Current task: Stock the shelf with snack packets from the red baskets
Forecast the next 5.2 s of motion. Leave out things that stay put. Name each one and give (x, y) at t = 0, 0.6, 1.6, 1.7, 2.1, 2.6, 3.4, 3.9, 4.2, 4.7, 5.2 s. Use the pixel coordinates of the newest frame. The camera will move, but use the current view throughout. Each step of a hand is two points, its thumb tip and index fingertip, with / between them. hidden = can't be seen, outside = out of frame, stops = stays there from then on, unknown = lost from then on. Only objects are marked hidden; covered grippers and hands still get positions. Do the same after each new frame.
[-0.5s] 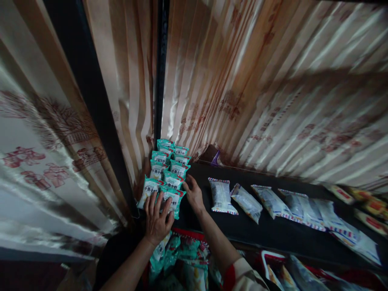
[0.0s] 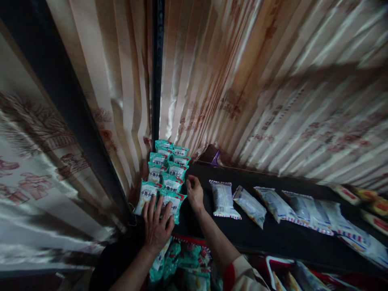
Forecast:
left hand: (170, 215)/(172, 203) (171, 213)/(172, 203) (171, 211)/(171, 199) (171, 211)/(171, 199) (170, 212)/(171, 200) (170, 211)/(169, 198) (173, 212)/(171, 197) (174, 213)/(171, 197) (172, 212)/(171, 197) (173, 230)/(176, 216) (159, 283)/(155, 257)
right hand: (188, 180)/(187, 177) (185, 176)/(184, 175) (183, 174)/(183, 172) (185, 175)/(184, 173) (178, 178)/(179, 181) (183, 180)/(182, 177) unknown

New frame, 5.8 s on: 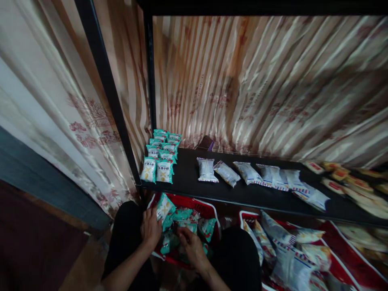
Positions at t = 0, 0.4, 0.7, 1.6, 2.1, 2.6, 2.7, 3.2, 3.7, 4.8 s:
teal snack packet: (164, 208) (176, 222) (186, 216) (188, 158) (193, 149) (189, 146) stops
left hand: (157, 220)/(158, 208) (173, 227)/(184, 222) (182, 212)/(195, 212) (187, 170)/(186, 164) (191, 158)/(189, 156) (188, 153)/(186, 150) (187, 152)/(186, 150) (186, 152)/(185, 150) (188, 156)/(187, 154) (161, 226)/(165, 216)
right hand: (180, 232)/(176, 231) (183, 232)/(177, 214) (192, 220)/(188, 203) (190, 160)/(190, 161) (193, 151)/(196, 154) (189, 147)/(192, 146) (188, 146)/(192, 145) (188, 145)/(190, 146) (190, 147)/(194, 145) (171, 232)/(165, 228)

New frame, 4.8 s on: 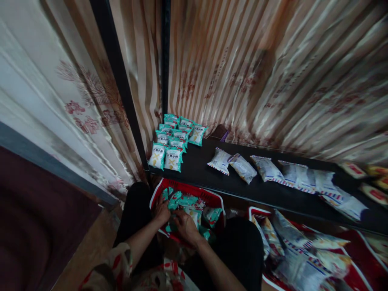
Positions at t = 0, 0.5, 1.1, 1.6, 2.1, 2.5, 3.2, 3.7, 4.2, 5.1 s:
teal snack packet: (175, 202) (181, 206) (194, 226) (195, 220) (193, 192) (200, 180) (205, 164) (203, 140) (201, 137) (200, 136)
left hand: (167, 210)/(171, 202) (173, 224)/(181, 213) (184, 253)/(192, 250) (183, 225)/(187, 211) (187, 191)/(180, 173) (189, 179)/(184, 163) (199, 161)/(212, 150) (201, 157)/(198, 150) (200, 151)/(198, 145) (197, 149)/(197, 145)
right hand: (176, 218)/(171, 213) (192, 203)/(184, 207) (202, 213)/(195, 217) (201, 212)/(197, 211) (202, 201)/(205, 196) (209, 187)/(209, 182) (206, 170)/(207, 162) (204, 144)/(206, 143) (201, 141)/(202, 140) (200, 140)/(202, 136)

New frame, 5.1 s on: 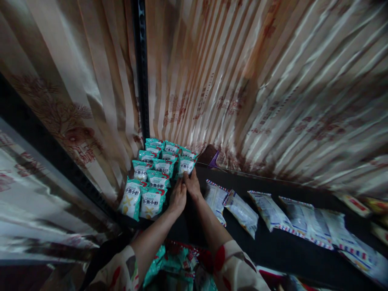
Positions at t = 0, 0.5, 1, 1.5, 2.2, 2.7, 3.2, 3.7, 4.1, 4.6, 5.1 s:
teal snack packet: hidden hidden (166, 267) (169, 271) outside outside (180, 284) (192, 200) (186, 181) (185, 179) (184, 179)
left hand: (183, 185)/(184, 178) (179, 223)/(185, 214) outside/(161, 265) unknown
right hand: (186, 173)/(189, 166) (189, 201)/(192, 190) (177, 283)/(176, 265) outside/(178, 286) outside outside outside/(184, 279) (193, 213)/(195, 202) (189, 190)/(192, 183) (185, 186)/(188, 176) (184, 187)/(193, 177)

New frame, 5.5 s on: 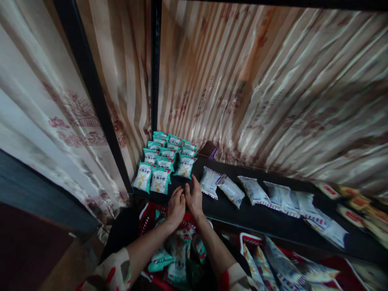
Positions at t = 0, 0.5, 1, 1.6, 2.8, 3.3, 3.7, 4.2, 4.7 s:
teal snack packet: hidden (159, 263) (161, 253) (169, 229) (183, 215) (189, 192) (186, 177) (183, 176) (183, 176)
left hand: (181, 196)/(184, 189) (158, 287)/(164, 260) (154, 268)/(164, 257) (165, 227)/(167, 223) (178, 209)/(177, 205) (181, 208)/(182, 194) (180, 196)/(180, 181) (177, 193)/(179, 178) (179, 199)/(179, 182)
right hand: (188, 184)/(191, 176) (169, 264)/(163, 257) (168, 263)/(165, 251) (175, 247)/(175, 231) (188, 231)/(189, 218) (192, 203)/(192, 195) (189, 186)/(191, 179) (185, 183)/(188, 177) (188, 190)/(192, 181)

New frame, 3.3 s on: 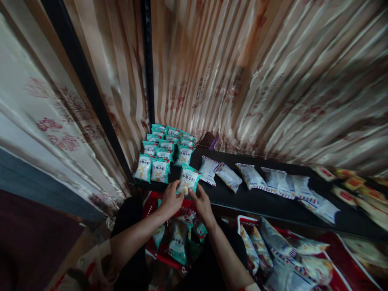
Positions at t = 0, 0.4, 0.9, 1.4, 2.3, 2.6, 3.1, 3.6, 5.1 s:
teal snack packet: (189, 180) (186, 168) (183, 167) (183, 166) stops
teal snack packet: (178, 242) (178, 242) (178, 242) (178, 242) (175, 235) (173, 236) (169, 236) (169, 234) (181, 174)
left hand: (180, 194)/(181, 182) (179, 184)/(179, 170) (177, 181)/(178, 168) (178, 187)/(178, 171) (173, 251)/(175, 234) (167, 239)/(172, 226) (162, 233)/(171, 226) (166, 225)/(183, 221) (168, 199)/(174, 189)
right hand: (190, 188)/(191, 182) (188, 174)/(190, 167) (185, 171)/(187, 167) (187, 178)/(190, 170) (183, 236)/(179, 233) (185, 241)/(177, 233) (179, 241)/(176, 234) (171, 246)/(169, 226) (179, 180)/(185, 174)

